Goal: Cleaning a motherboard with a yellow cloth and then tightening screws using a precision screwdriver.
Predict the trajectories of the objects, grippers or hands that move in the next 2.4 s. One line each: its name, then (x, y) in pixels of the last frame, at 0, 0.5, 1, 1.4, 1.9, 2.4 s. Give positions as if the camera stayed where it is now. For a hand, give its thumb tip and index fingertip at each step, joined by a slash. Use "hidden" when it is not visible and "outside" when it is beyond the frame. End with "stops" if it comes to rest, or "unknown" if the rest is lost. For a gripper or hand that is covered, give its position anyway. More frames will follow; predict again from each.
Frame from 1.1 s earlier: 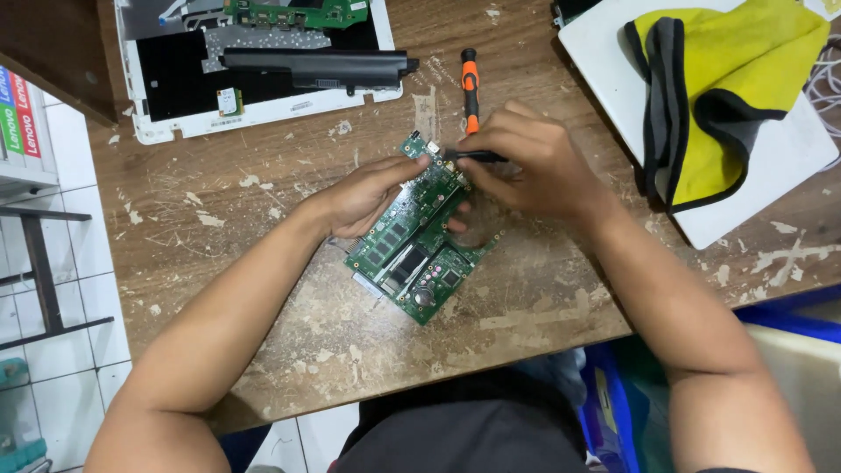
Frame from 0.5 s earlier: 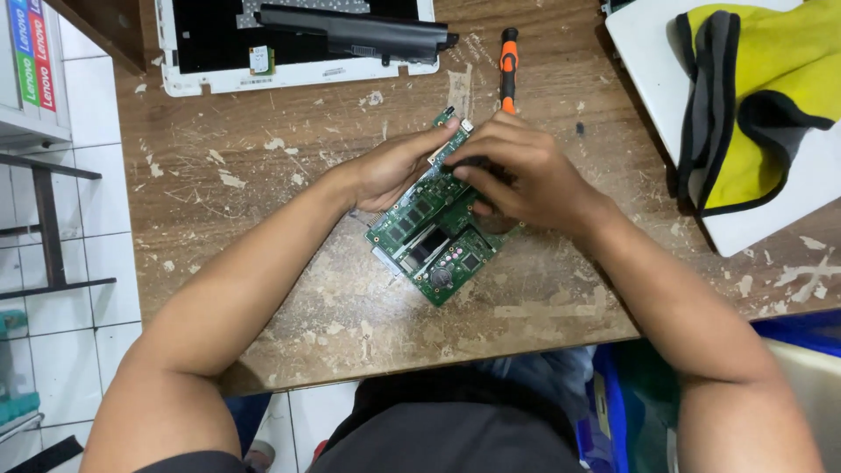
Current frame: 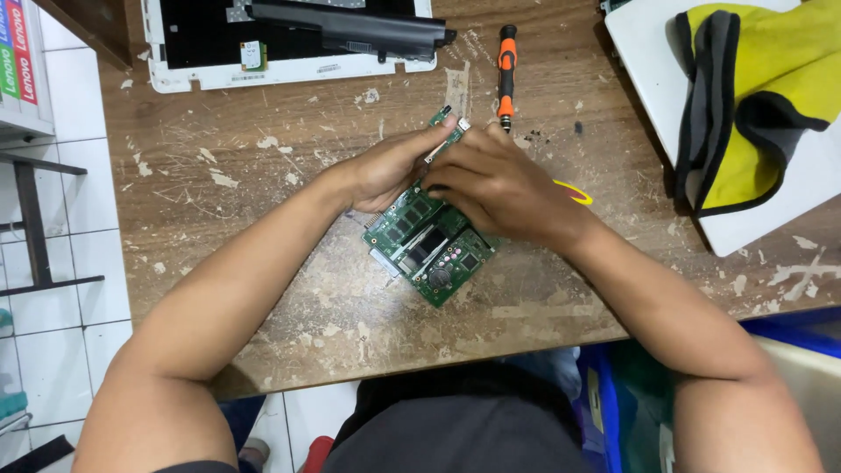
right hand: (432, 186)/(422, 179) (437, 206)/(431, 197) (435, 180)/(423, 169) (445, 183)/(441, 174) (442, 183)/(433, 175) (446, 195)/(435, 180)

